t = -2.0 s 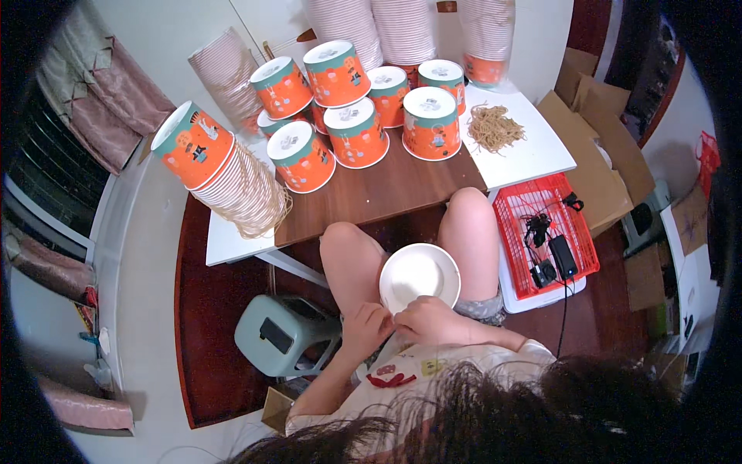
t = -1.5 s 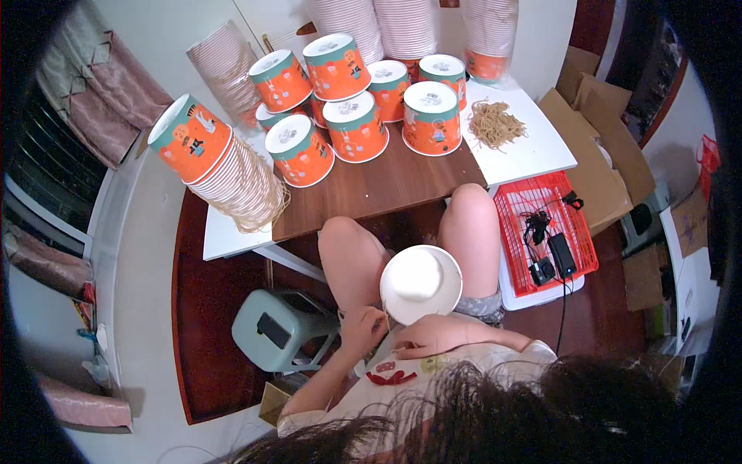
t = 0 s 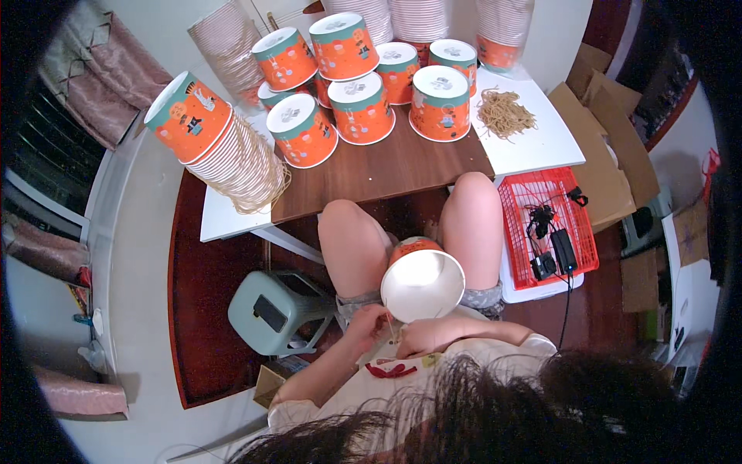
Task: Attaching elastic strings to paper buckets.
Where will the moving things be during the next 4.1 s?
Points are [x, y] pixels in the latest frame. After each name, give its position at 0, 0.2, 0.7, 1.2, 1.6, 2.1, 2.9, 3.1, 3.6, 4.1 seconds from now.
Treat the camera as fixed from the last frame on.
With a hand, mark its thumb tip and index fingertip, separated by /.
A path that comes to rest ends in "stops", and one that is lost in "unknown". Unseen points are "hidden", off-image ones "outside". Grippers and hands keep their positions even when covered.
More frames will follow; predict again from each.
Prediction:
tan elastic string: [393, 329] [392, 327] [395, 326] [395, 328] [394, 327] [394, 327] [390, 315] [387, 315] [387, 312] hidden
left hand: [385, 310]/[386, 316] [379, 306]/[380, 308] [392, 301]/[382, 305] [391, 304]/[378, 303] [385, 305]/[379, 305] [384, 309]/[380, 303] [383, 317]/[381, 313] [381, 315]/[379, 312] [377, 311]/[375, 309] [384, 284]/[378, 277]
right hand: [406, 362]/[406, 356] [408, 361]/[408, 355] [416, 354]/[420, 349] [412, 352]/[415, 347] [412, 350]/[416, 344] [415, 348]/[416, 343] [393, 316]/[396, 308] [395, 317]/[394, 314] [400, 315]/[401, 316] [407, 336]/[408, 331]

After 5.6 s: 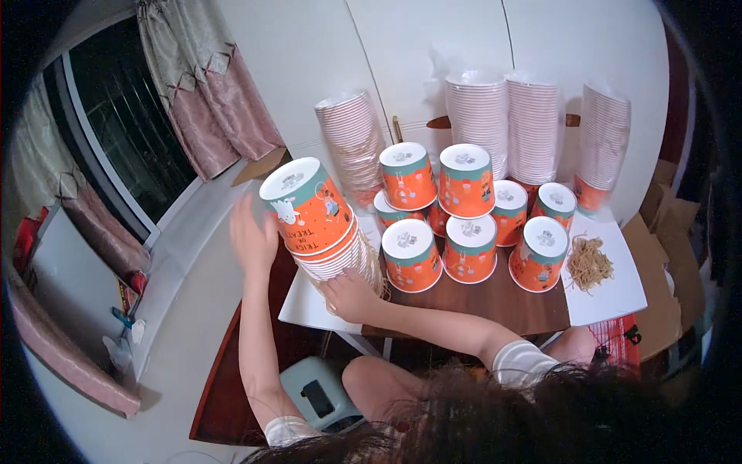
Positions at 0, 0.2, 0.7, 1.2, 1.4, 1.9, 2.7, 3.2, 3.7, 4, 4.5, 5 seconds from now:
orange and teal paper bucket: [466, 180] [466, 180] [466, 180] [467, 179] [467, 177] [475, 287] [489, 291] [494, 297] [492, 310] [500, 314] [501, 315] [498, 320]
left hand: [262, 215]/[250, 195] [305, 197]/[296, 182] [324, 203]/[311, 185] [459, 185]/[455, 167] [461, 185]/[457, 172] [419, 279]/[428, 276] [465, 258]/[463, 253] [457, 271]/[461, 265] [454, 303]/[461, 294] [462, 318]/[466, 297] [470, 294]/[473, 287] [475, 286]/[480, 282]
right hand: [333, 299]/[325, 285] [342, 308]/[331, 292] [440, 368]/[434, 354] [480, 399]/[479, 389] [489, 388]/[488, 377] [533, 311]/[533, 289] [524, 267]/[523, 265] [516, 263]/[512, 255] [507, 279]/[502, 268] [500, 280]/[499, 274] [491, 280]/[495, 276] [490, 284]/[494, 281]

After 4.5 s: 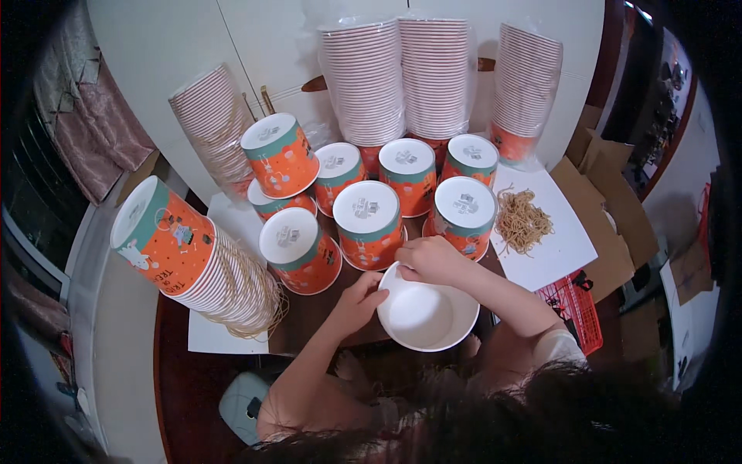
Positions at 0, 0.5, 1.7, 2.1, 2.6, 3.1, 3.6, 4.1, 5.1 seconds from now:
orange and teal paper bucket: [428, 307] [426, 312] [428, 292] [427, 291] [427, 291] [428, 291] [430, 290] [432, 297] [430, 299]
tan elastic string: hidden hidden hidden hidden hidden [542, 117] [435, 223] [408, 233] [403, 241]
left hand: [383, 288]/[386, 278] [388, 276]/[393, 270] [369, 287]/[370, 280] [380, 307]/[374, 275] [382, 305]/[374, 272] [390, 293]/[380, 257] [392, 300]/[375, 265] [389, 272]/[397, 265] [389, 270]/[393, 265]
right hand: [406, 268]/[411, 262] [405, 273]/[410, 267] [510, 244]/[506, 240] [498, 255]/[492, 251] [503, 242]/[503, 239] [560, 52]/[553, 55] [441, 215]/[440, 212] [411, 262]/[414, 257] [405, 267]/[407, 260]

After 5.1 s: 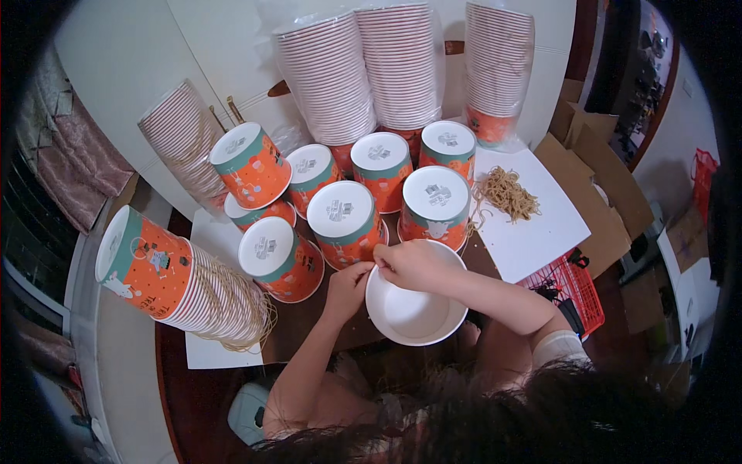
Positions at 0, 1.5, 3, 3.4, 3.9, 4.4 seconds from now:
orange and teal paper bucket: [416, 297] [430, 290] [431, 288] [419, 288] stops
tan elastic string: [381, 240] [383, 253] [363, 276] [373, 265] [371, 261] [365, 274]
left hand: [371, 271]/[375, 265] [394, 302]/[384, 284] [338, 271]/[339, 269] [367, 267]/[369, 260] [360, 264]/[362, 261] [358, 267]/[357, 267]
right hand: [386, 267]/[387, 260] [391, 282]/[391, 273] [412, 265]/[404, 252] [394, 250]/[385, 252] [381, 258]/[377, 255] [380, 271]/[384, 266]

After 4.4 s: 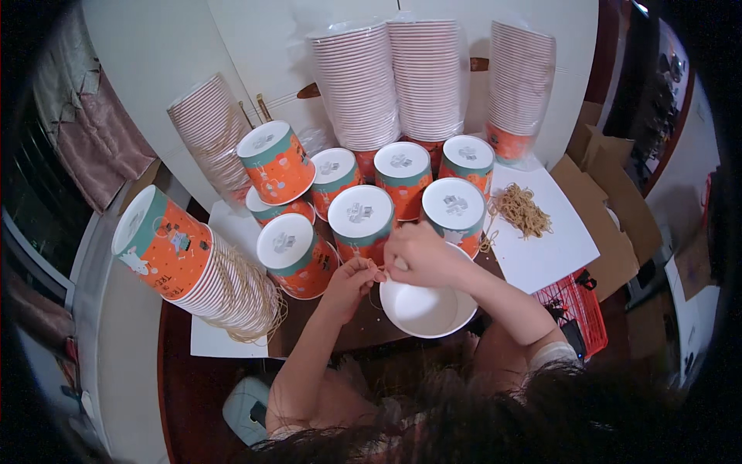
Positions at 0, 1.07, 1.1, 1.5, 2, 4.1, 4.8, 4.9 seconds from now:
right hand: [395, 273]/[399, 268] [387, 273]/[386, 269] stops

